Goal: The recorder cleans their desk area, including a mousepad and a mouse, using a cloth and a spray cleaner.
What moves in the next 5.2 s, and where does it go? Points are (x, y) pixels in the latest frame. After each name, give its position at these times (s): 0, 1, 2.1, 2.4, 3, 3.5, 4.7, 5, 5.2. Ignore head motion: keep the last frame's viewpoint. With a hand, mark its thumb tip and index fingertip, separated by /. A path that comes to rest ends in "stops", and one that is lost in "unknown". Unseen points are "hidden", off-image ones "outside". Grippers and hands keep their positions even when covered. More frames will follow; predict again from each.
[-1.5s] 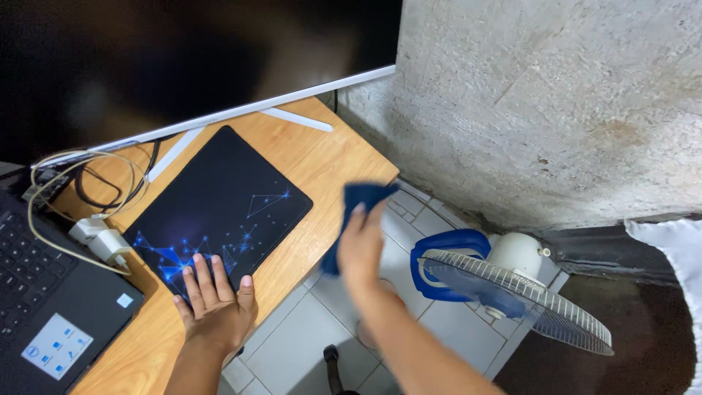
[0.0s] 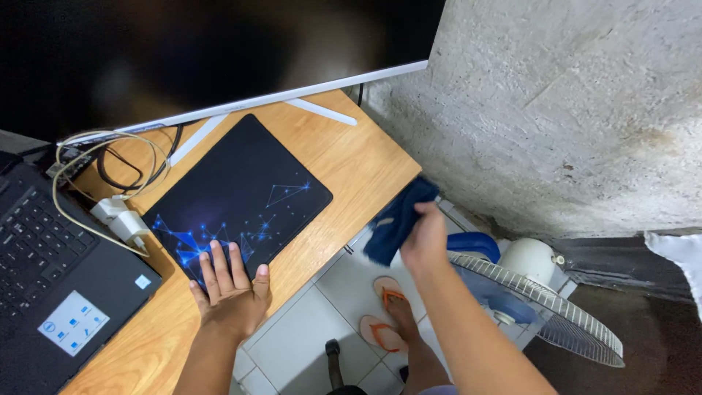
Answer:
dark blue cloth: (397, 219) (296, 304) (401, 198) (408, 201) (390, 216) (439, 166) (315, 232) (377, 171) (334, 210)
right hand: (408, 209)/(398, 203) (311, 289)/(313, 273) (402, 185)/(402, 169) (405, 204)/(408, 190) (401, 220)/(405, 215) (440, 187)/(438, 179) (320, 267)/(308, 254) (362, 198)/(360, 181) (318, 247)/(320, 224)

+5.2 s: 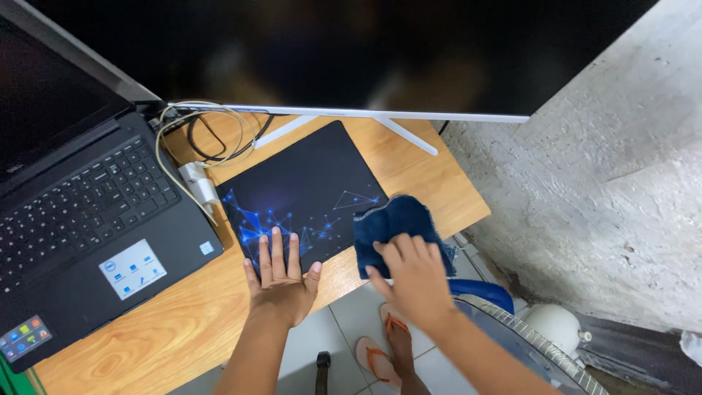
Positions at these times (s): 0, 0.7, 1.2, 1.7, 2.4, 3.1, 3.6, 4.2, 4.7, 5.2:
dark blue cloth: (398, 234) (417, 230) (250, 299) (256, 292) (224, 301) (222, 304) stops
clear spray bottle with green nozzle: hidden outside outside outside outside outside (104, 384) (104, 384) (108, 390) (100, 387)
small translucent green cap: hidden outside outside outside outside (117, 350) (142, 330) (144, 331) (129, 332) (135, 328)
left hand: (317, 264)/(291, 235) (317, 265)/(290, 234) outside/(27, 391) outside outside (105, 365)/(91, 340) (127, 349)/(115, 336) (123, 354)/(117, 333) (114, 349)/(97, 338) (77, 378)/(59, 369)
right hand: (374, 266)/(382, 244) (395, 251)/(409, 241) (235, 333)/(240, 314) (244, 325)/(249, 302) (209, 335)/(214, 314) (205, 340)/(215, 322) stops

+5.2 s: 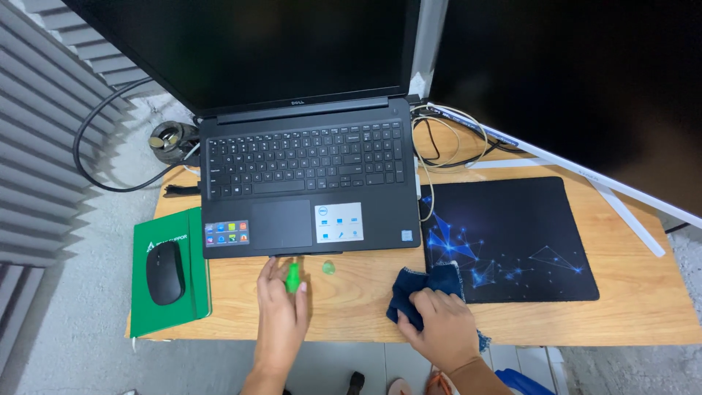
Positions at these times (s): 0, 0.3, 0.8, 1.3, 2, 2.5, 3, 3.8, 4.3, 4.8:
dark blue cloth: (426, 292) (424, 291) (446, 304) stops
clear spray bottle with green nozzle: (294, 302) (303, 321) (321, 371) (252, 341) (251, 342) (245, 338) outside (296, 355) (179, 269) (146, 199)
left hand: (300, 286)/(288, 271) (297, 299)/(304, 289) (324, 329)/(326, 304) (261, 320)/(243, 292) (259, 321)/(243, 300) (250, 315)/(234, 294) (225, 370)/(204, 364) (290, 340)/(272, 326) (171, 269)/(155, 261) (134, 195)/(117, 195)
right hand: (401, 315)/(414, 303) (401, 314)/(412, 302) (428, 319)/(442, 310) (432, 323)/(445, 315) (433, 323)/(448, 317) (433, 324)/(448, 317) (434, 322)/(448, 315) (431, 320)/(446, 312) (429, 317)/(444, 308) (428, 321)/(443, 306)

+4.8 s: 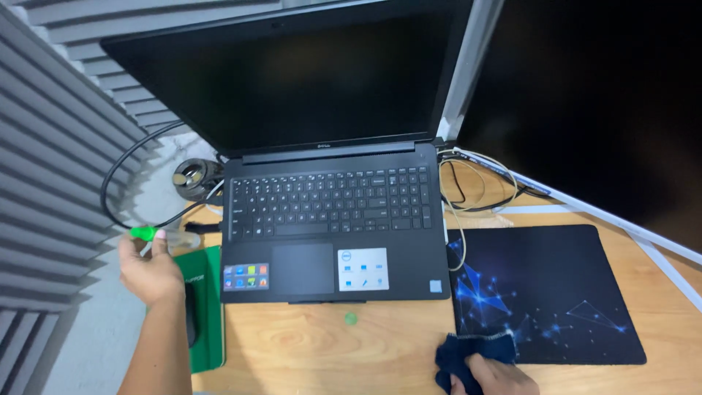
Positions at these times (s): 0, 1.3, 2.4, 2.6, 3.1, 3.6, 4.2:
small translucent green cap: (350, 318) (350, 318) (126, 229) (138, 220) (124, 214) (150, 224) (156, 225)
left hand: (160, 234)/(144, 235) (354, 337)/(337, 312) (131, 236)/(117, 226) (134, 224)/(123, 214) (132, 216)/(117, 209) (153, 226)/(144, 215) (159, 227)/(152, 214)

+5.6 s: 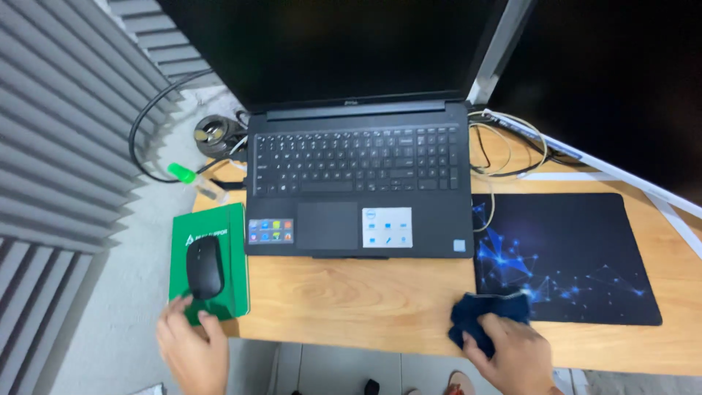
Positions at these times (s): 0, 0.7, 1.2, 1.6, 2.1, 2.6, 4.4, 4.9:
dark blue cloth: (488, 318) (286, 297) (417, 321) (343, 324) (305, 319) (497, 353) outside outside
left hand: (205, 310)/(189, 297) (200, 323)/(184, 307) (195, 324)/(189, 306) stops
right hand: (463, 338)/(480, 326) (255, 320)/(257, 288) (415, 362)/(387, 329) (348, 372)/(312, 348) (314, 361)/(274, 344) (489, 394)/(473, 356) outside outside

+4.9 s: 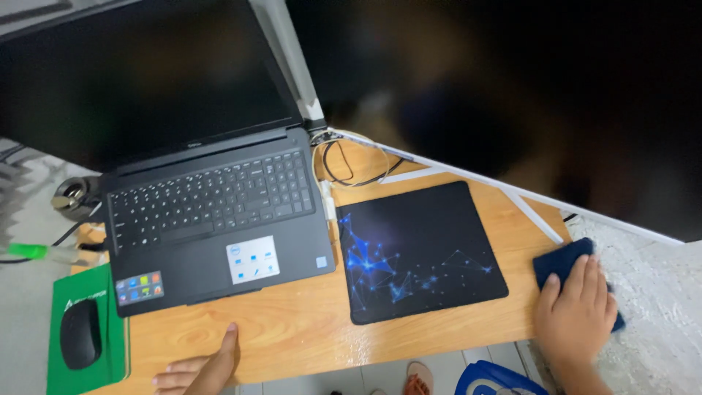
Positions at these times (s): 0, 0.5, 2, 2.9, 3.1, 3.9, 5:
dark blue cloth: (573, 276) (407, 355) (333, 361) (322, 362) (284, 354) (258, 337) (264, 333)
left hand: (230, 330)/(167, 374) (221, 333)/(173, 359) (231, 332)/(172, 387) (238, 340)/(167, 388) (230, 340)/(170, 388) (231, 331)/(157, 380) (230, 330)/(158, 379)
right hand: (552, 280)/(583, 267) (389, 392)/(383, 359) outside/(301, 371) outside/(288, 370) (262, 387)/(249, 348) (239, 364)/(227, 330) (250, 358)/(237, 327)

